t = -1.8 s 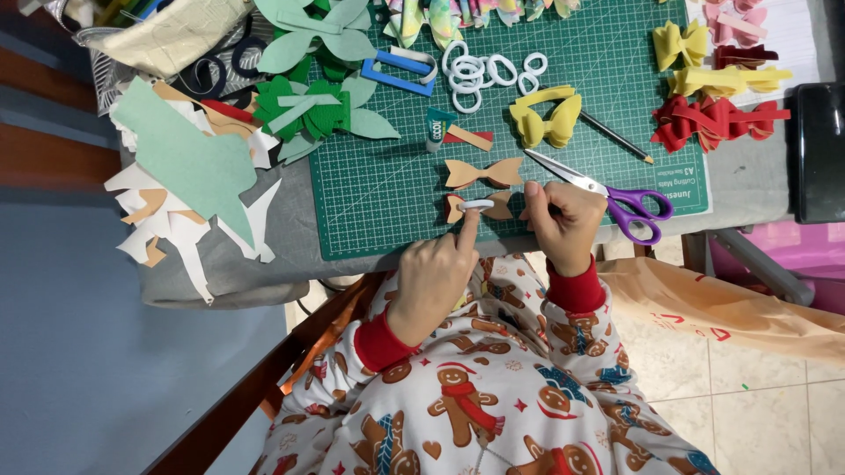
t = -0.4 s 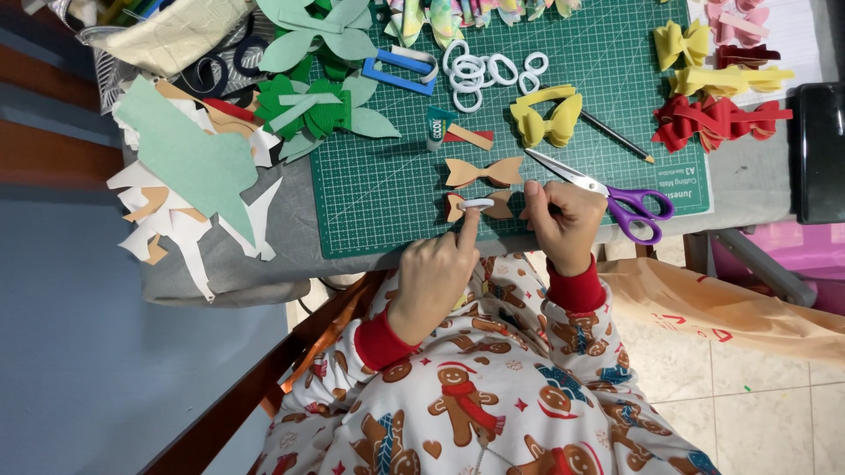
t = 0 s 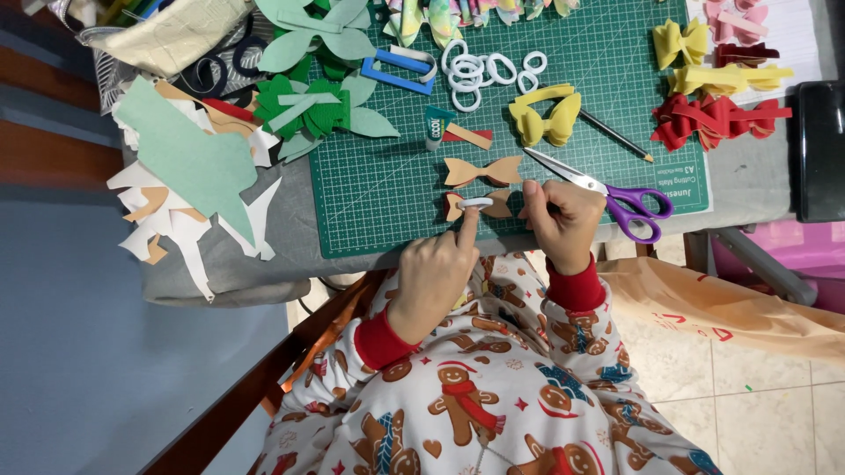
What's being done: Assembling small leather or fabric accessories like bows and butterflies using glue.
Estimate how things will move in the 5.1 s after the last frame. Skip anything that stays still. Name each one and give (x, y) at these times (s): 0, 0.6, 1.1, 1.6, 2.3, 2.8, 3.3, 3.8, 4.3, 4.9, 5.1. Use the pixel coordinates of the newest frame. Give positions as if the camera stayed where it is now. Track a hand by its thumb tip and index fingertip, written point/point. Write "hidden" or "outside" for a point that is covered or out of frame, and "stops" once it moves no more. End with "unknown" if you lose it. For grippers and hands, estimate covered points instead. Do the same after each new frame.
tan bow with white hair tie: (478, 205) (478, 205) (478, 205) (479, 200) (405, 200) (376, 186) (377, 184) (365, 180) stops
tan leather bow: (482, 172) (482, 172) (482, 172) (482, 172) (482, 172) (475, 190) (467, 201) stops
teal glue tube: (436, 125) (436, 125) (436, 125) (436, 125) (436, 125) (436, 125) (436, 125) (440, 120) (446, 124) (553, 142) (537, 154)
left hand: (467, 244)/(469, 208) (467, 241)/(469, 206) (465, 236)/(468, 203) (465, 229)/(469, 199) (411, 223)/(404, 201) (385, 210)/(380, 184) (393, 208)/(379, 184) (381, 214)/(375, 196) (454, 144)/(430, 120) (498, 260)/(472, 203) (507, 265)/(474, 196)
right hand: (528, 178)/(529, 208) (529, 179)/(529, 208) (524, 192)/(536, 211) (505, 218)/(518, 197) (490, 206)/(499, 189) (493, 206)/(502, 173) (465, 144)/(485, 88) (447, 113)/(457, 98) (450, 118)/(462, 105) (592, 128)/(568, 125) (562, 146)/(548, 146)

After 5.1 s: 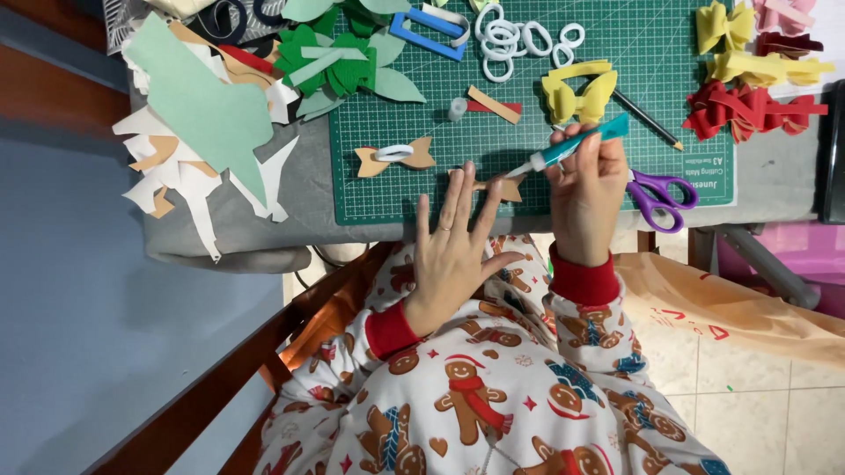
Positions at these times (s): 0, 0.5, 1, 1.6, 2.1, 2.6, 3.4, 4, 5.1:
teal glue tube: (573, 144) (527, 163) (521, 164) (522, 168) (523, 169) (524, 171) (514, 70) (479, 79) (479, 79)
left hand: (522, 257)/(497, 183) (527, 253)/(502, 187) (520, 252)/(503, 185) (519, 251)/(502, 188) (517, 252)/(504, 187) (520, 252)/(508, 188) (527, 257)/(510, 193) (531, 260)/(521, 202) (501, 190)/(493, 178)
right hand: (595, 137)/(579, 136) (539, 158)/(539, 156) (531, 161)/(536, 163) (529, 164)/(536, 167) (532, 164)/(540, 169) (531, 168)/(540, 171) (525, 63)/(537, 60) (535, 75)/(542, 35) (531, 209)/(515, 195)

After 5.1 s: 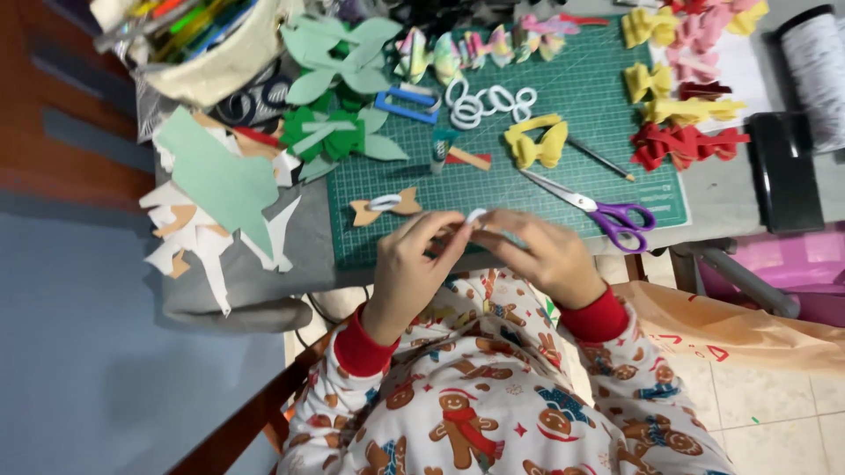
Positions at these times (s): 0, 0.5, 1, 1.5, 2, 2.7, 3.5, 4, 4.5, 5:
white elastic hair tie: (477, 218) (473, 226) (487, 223) (481, 220) (473, 211) (466, 211) (459, 211) (459, 208) (462, 212) (461, 205)
left hand: (470, 229)/(462, 220) (458, 231)/(459, 208) (468, 222)/(464, 208) (476, 222)/(468, 208) (464, 212)/(457, 202) (450, 212)/(438, 213) (445, 215)/(438, 211) (446, 227)/(453, 213) (452, 241)/(453, 214) (456, 242)/(455, 207)
right hand: (499, 245)/(483, 233) (482, 236)/(494, 223) (489, 229)/(505, 209) (483, 220)/(498, 204) (478, 214)/(486, 196) (476, 212)/(484, 200) (467, 216)/(475, 197) (468, 212)/(478, 189) (467, 212)/(475, 188) (498, 249)/(504, 238)

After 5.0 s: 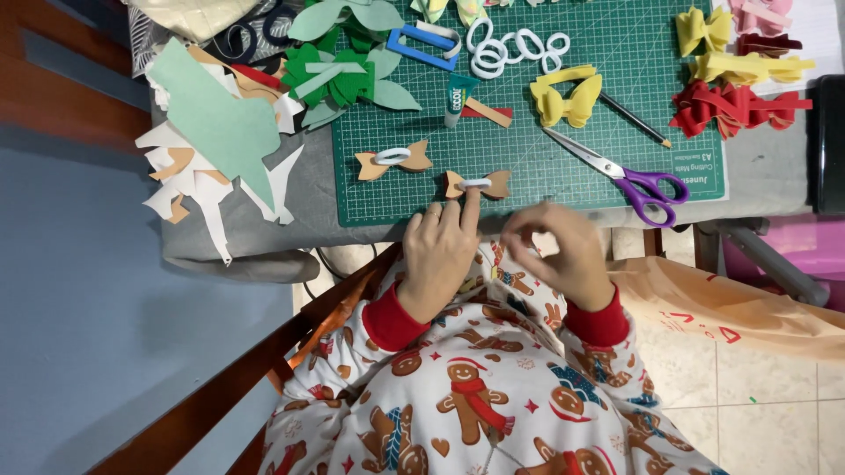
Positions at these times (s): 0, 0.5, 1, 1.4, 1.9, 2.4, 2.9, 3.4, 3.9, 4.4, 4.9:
right hand: (512, 230)/(519, 219) (513, 228)/(526, 226) (519, 160)/(522, 166) (511, 163)/(517, 164) stops

